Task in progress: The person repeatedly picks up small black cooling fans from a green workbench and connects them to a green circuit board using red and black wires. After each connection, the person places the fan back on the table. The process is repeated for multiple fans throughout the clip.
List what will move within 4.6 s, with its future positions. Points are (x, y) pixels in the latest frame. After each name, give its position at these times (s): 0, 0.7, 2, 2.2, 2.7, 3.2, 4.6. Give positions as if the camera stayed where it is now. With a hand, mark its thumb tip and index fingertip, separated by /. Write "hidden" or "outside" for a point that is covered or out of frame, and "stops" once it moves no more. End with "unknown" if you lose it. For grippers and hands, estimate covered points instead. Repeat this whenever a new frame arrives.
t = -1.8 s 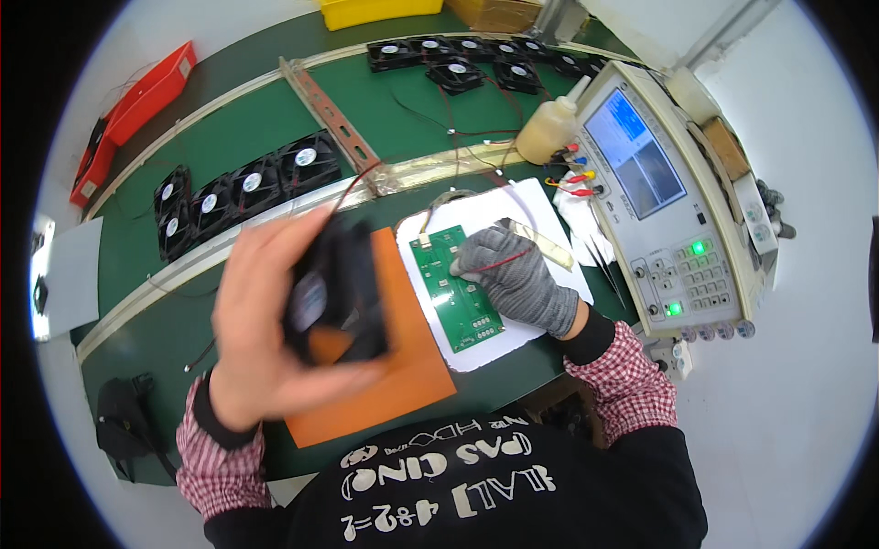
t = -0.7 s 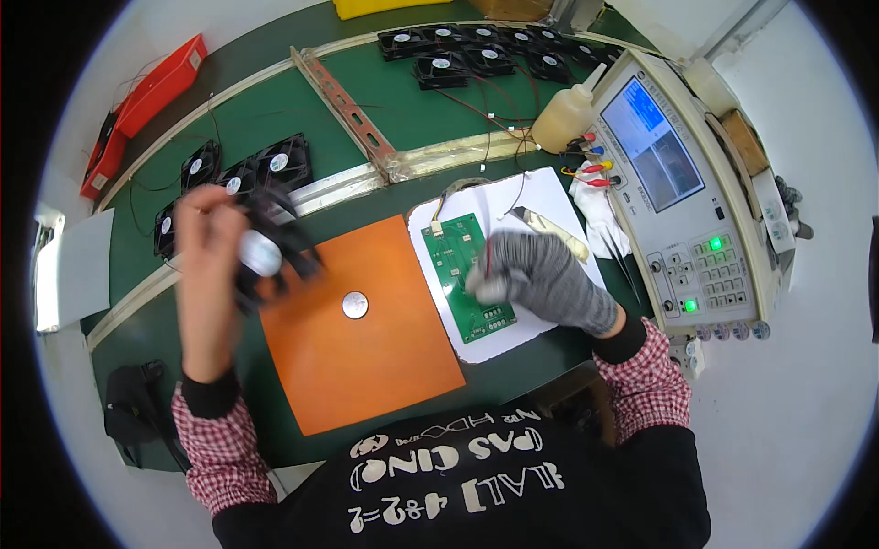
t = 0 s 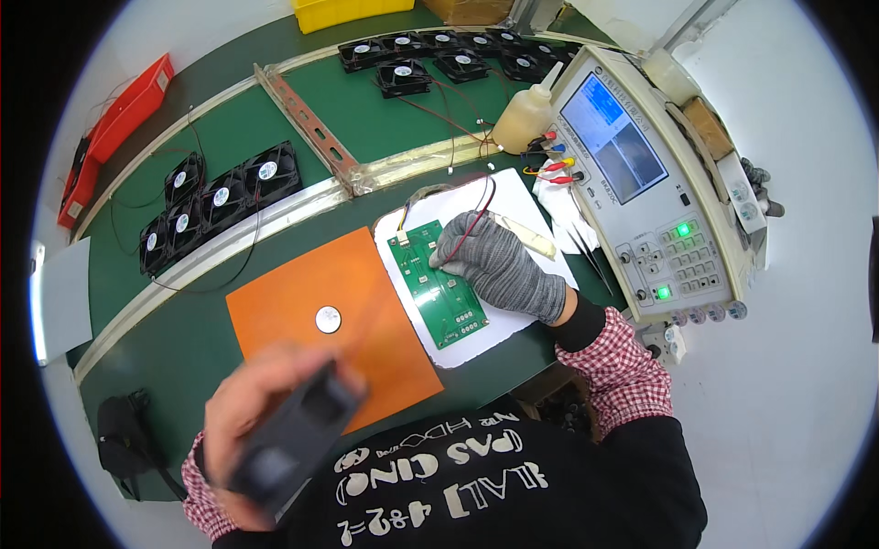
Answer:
black cooling fan: (295, 439) (473, 87) stops
black cooling fan: (271, 173) (271, 173) (343, 320) (344, 324) (190, 439) (455, 59) (455, 59)
black cooling fan: (224, 200) (224, 200) (224, 200) (224, 200) (224, 200) hidden (340, 307)
left hand: (339, 472)/(294, 318) (379, 162)/(340, 90) (368, 358)/(336, 275) (369, 361)/(341, 272) (238, 413)/(271, 332) (330, 184)/(298, 105) (361, 357)/(327, 256)
right hand: (443, 270)/(436, 263) (459, 243)/(457, 233) (446, 272)/(428, 263) (443, 274)/(428, 267) (442, 278)/(434, 266) (451, 256)/(448, 235) (443, 274)/(446, 260)

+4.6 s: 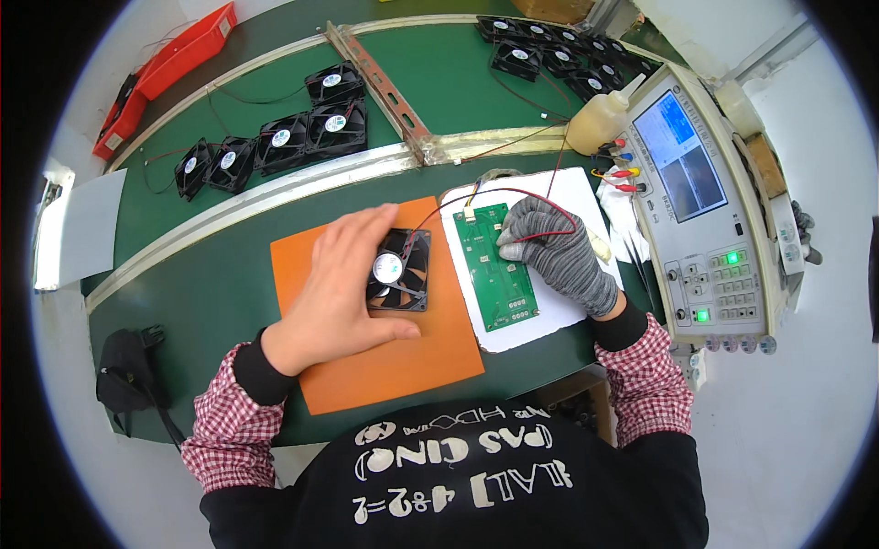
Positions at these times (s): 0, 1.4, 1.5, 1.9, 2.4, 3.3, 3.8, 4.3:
black cooling fan: (396, 270) (523, 31) stops
black cooling fan: (336, 128) (357, 116) (355, 120) (376, 248) (403, 283) (445, 311) (551, 53) (551, 53)
black cooling fan: (283, 141) (283, 141) (283, 141) (283, 141) (283, 141) (283, 141) (340, 120) (437, 332)
left hand: (409, 324)/(396, 216) (374, 142)/(371, 69) (367, 150)/(366, 85) (355, 254)/(384, 197) (412, 336)/(411, 230) (446, 390)/(437, 235) (355, 141)/(338, 140) (371, 361)/(383, 360)
right hand: (503, 256)/(509, 243) (520, 225)/(522, 207) (522, 228)/(527, 194) (510, 267)/(499, 229) (505, 256)/(505, 245) (499, 257)/(502, 251) (519, 232)/(526, 213) (493, 284)/(480, 263)

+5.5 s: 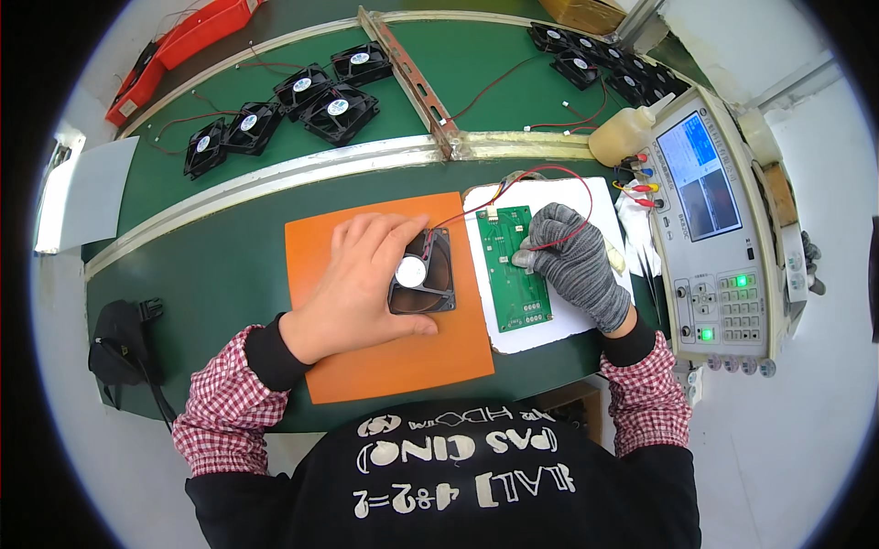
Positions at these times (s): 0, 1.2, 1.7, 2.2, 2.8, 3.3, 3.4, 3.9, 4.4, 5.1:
black cooling fan: (418, 272) (410, 343) (536, 39) stops
black cooling fan: (341, 113) (341, 113) (363, 109) (311, 199) (405, 278) (410, 433) (396, 369) (528, 102) (566, 71) (566, 71)
black cooling fan: (361, 63) (361, 63) (361, 63) (361, 63) (361, 63) (361, 63) (361, 63) (361, 63) (481, 192) (411, 283)
left hand: (425, 334)/(424, 223) (414, 404)/(428, 259) (384, 155)/(396, 82) (305, 218)/(350, 183) (409, 315)/(399, 216) (410, 481)/(425, 304) (396, 432)/(369, 267) (482, 129)/(492, 53) (448, 238)/(497, 184) (375, 279)/(418, 262)
right hand: (515, 263)/(528, 247) (510, 267)/(523, 256) (545, 238)/(556, 218) (547, 257)/(540, 243) (523, 261)/(518, 251) (519, 262)/(522, 248) (519, 262)/(522, 248) (532, 243)/(536, 233) (527, 249)/(553, 188) (519, 253)/(524, 240)

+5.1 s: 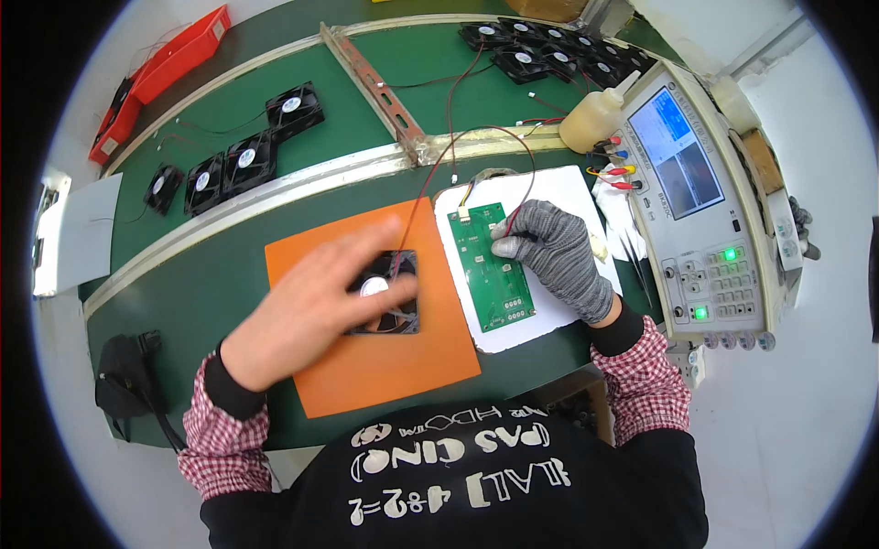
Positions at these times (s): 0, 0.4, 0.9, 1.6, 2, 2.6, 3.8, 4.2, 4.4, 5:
black cooling fan: (382, 292) (392, 287) (390, 289) (431, 173) (452, 24) stops
black cooling fan: (294, 110) (294, 110) (294, 110) (294, 110) (367, 98) (285, 206) (288, 329) (550, 72) stops
black cooling fan: (250, 162) (250, 162) (250, 162) (250, 162) (250, 162) (250, 162) (250, 162) (250, 162) (377, 135) (303, 211)
left hand: (355, 290)/(395, 270) (399, 335)/(387, 232) (392, 324)/(388, 241) (435, 214)/(429, 93) (373, 124)/(367, 58) (273, 232)/(307, 192) (392, 385)/(338, 216) (398, 151)/(387, 58) (384, 186)/(397, 113) (292, 242)/(321, 201)
right hand: (498, 250)/(501, 237) (503, 257)/(504, 245) (492, 264)/(498, 251) (502, 255)/(509, 244) (531, 229)/(548, 187) (526, 239)/(517, 228) (494, 263)/(502, 250) (525, 224)/(525, 211) (530, 229)/(543, 187) (515, 250)/(514, 236)

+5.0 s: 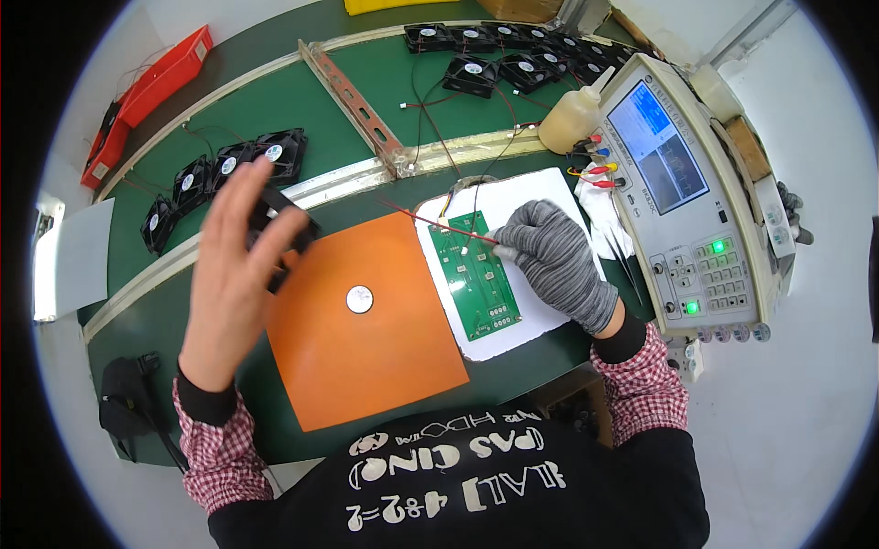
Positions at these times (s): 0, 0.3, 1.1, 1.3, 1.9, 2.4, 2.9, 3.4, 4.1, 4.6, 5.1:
black cooling fan: (282, 236) (366, 300) (307, 373) (210, 389) (440, 58) stops
black cooling fan: (279, 156) (279, 156) (279, 156) (279, 156) (279, 156) (279, 156) (436, 357) (333, 282) (381, 318) (247, 367) (483, 85)
left hand: (275, 266)/(299, 225) (317, 290)/(336, 253) (362, 430)/(257, 282) (133, 376)/(297, 332) (476, 172)/(450, 158) (400, 127)/(398, 80) (435, 348)/(487, 318) (308, 284)/(348, 254) (406, 363)/(374, 265) (165, 405)/(287, 315) (382, 168)/(365, 121)
right hand: (496, 258)/(495, 244) (485, 259)/(483, 247) (478, 268)/(479, 257) (479, 270)/(479, 260) (495, 230)/(493, 235) (492, 234)/(493, 233) (484, 279)/(469, 236) (487, 255)/(484, 243) (497, 263)/(478, 253) (481, 267)/(480, 258) (496, 242)/(496, 233)

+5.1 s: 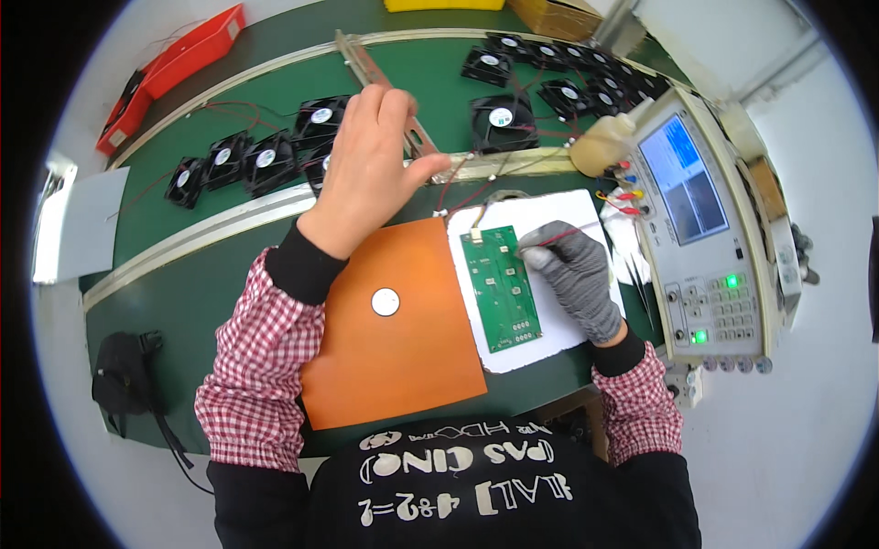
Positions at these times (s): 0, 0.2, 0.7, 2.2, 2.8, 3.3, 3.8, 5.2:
black cooling fan: (319, 169) (335, 159) (377, 278) (330, 433) (464, 88) (466, 50) stops
black cooling fan: (323, 119) (323, 119) (323, 119) (323, 119) (323, 119) (506, 352) (386, 295) (415, 346)
left hand: (424, 169)/(414, 120) (339, 194)/(335, 180) (331, 328)/(329, 324) (335, 445)/(346, 361) (437, 149)/(408, 61) (453, 378)/(509, 379) (351, 306)/(401, 293) (422, 396)/(401, 292)
right hand: (525, 255)/(526, 246) (537, 249)/(537, 234) (533, 281)/(516, 265) (506, 282)/(512, 267) (516, 263)/(520, 256) (498, 306)/(481, 271) (513, 273)/(513, 260) (620, 244)/(626, 229)

